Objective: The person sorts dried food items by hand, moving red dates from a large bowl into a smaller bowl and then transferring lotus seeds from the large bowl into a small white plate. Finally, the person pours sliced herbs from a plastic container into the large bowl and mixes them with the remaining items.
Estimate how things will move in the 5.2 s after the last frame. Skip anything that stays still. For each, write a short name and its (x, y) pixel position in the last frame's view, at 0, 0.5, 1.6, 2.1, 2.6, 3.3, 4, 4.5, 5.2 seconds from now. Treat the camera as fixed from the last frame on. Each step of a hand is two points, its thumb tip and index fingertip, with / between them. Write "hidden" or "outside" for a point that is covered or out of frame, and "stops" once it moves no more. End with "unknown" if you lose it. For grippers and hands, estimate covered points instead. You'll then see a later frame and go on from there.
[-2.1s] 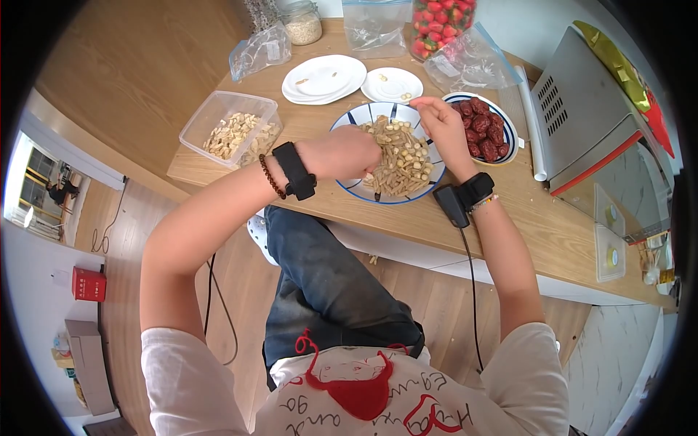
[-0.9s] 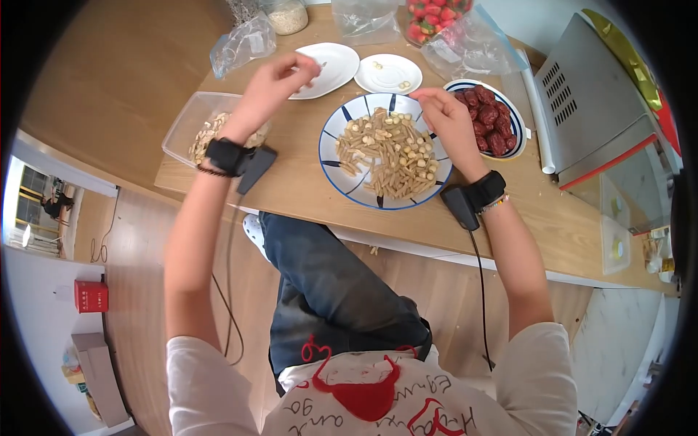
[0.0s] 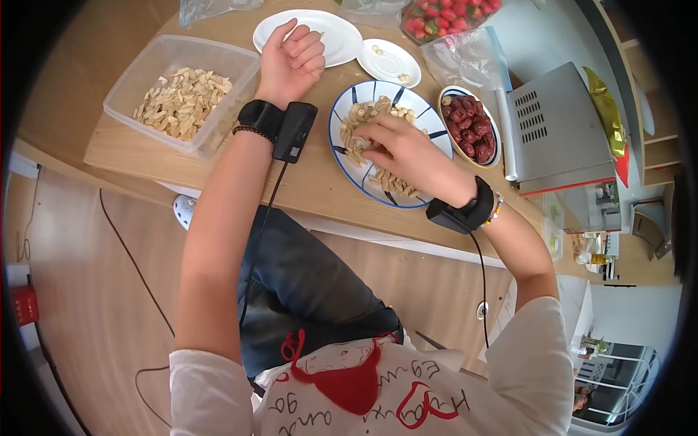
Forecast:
pale dried herb slice: hidden (355, 135) (264, 33) hidden hidden hidden hidden hidden hidden
left hand: (296, 21)/(290, 41) (297, 24)/(299, 40) (289, 23)/(312, 29) (300, 22)/(320, 28) (303, 23)/(319, 32) stops
right hand: (370, 154)/(361, 136) (369, 144)/(365, 134) (277, 33)/(274, 40) (342, 24)/(328, 30) (396, 130)/(392, 110) (372, 140)/(374, 127) (390, 105)/(385, 98) (377, 116)/(371, 106) (369, 104)/(372, 113)

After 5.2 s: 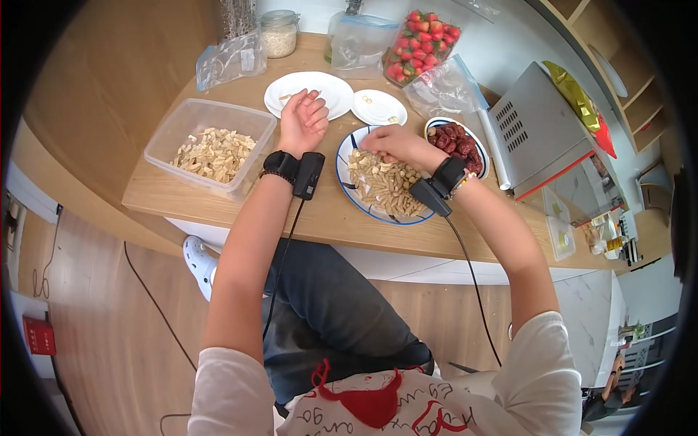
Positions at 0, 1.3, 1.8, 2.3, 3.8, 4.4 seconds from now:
small bunch of lotus seeds: hidden (367, 159) (354, 172) (379, 97) (363, 104) (363, 104)
small bunch of lotus seeds: hidden hidden hidden hidden (416, 161) (414, 120)
right hand: (363, 145)/(368, 153) (375, 155)/(372, 163) (352, 169)/(364, 164) (376, 95)/(383, 103) (414, 173)/(408, 169) (413, 107)/(399, 112)

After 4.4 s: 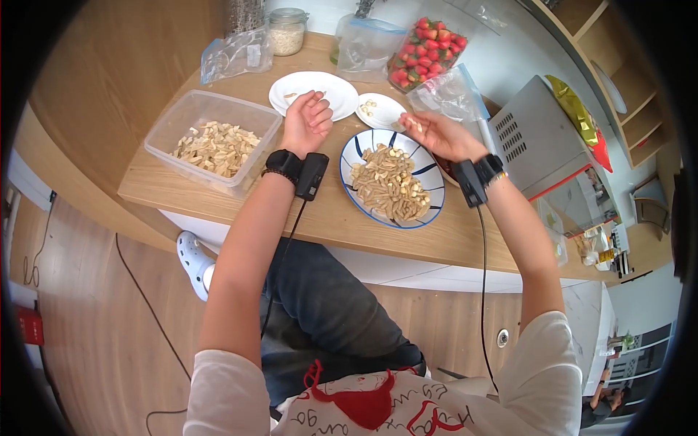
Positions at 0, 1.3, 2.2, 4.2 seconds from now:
small bunch of lotus seeds: hidden (388, 149) (407, 142) hidden
right hand: (418, 113)/(404, 117) (395, 159)/(386, 145) (405, 135)/(397, 136) (395, 130)/(393, 127)

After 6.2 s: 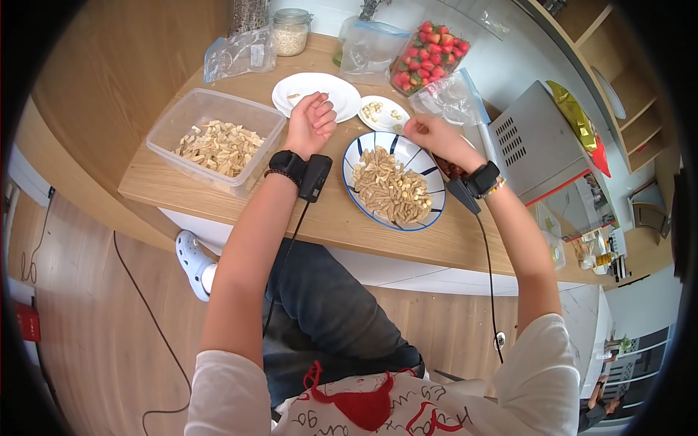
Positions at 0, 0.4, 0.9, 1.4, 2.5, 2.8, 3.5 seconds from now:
right hand: (410, 134)/(410, 132) (416, 122)/(414, 121) (418, 202)/(416, 188) (426, 174)/(425, 175) (423, 204)/(420, 191) (424, 203)/(417, 192) (419, 198)/(416, 190)

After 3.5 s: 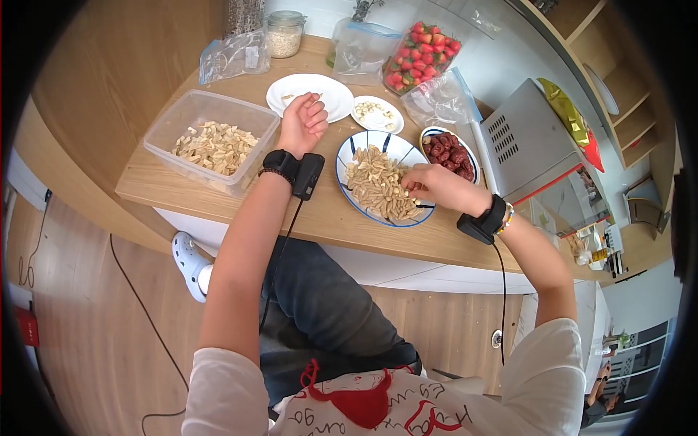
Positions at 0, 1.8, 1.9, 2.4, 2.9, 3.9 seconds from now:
right hand: (412, 195)/(408, 187) (403, 122)/(405, 122) (413, 145)/(411, 144) (414, 204)/(409, 194) (415, 188)/(414, 185) (384, 120)/(384, 118)

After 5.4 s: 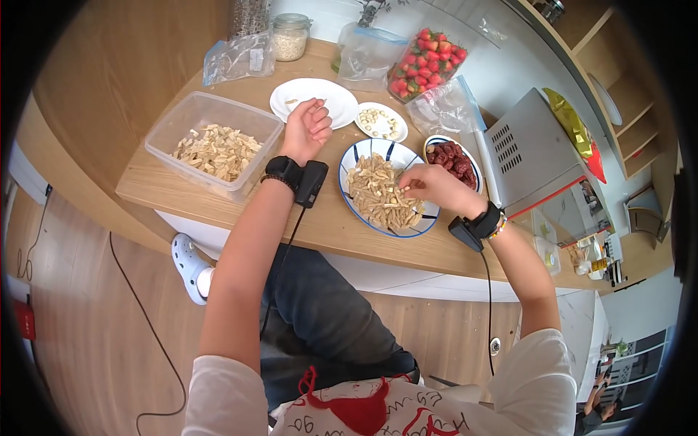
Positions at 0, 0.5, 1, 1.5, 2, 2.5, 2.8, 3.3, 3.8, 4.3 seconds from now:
small bunch of lotus seeds: (405, 190) (410, 177) (395, 125) hidden hidden hidden hidden hidden hidden hidden
small bunch of lotus seeds: hidden hidden hidden hidden (389, 190) (397, 193) (391, 204) (393, 201) (389, 125) hidden
right hand: (409, 194)/(404, 186) (412, 174)/(407, 170) (407, 124)/(399, 126) (394, 133)/(389, 129) (396, 203)/(391, 191) (404, 195)/(402, 189) (399, 208)/(393, 200) (397, 205)/(388, 196) (394, 124)/(391, 121) (381, 185)/(370, 165)

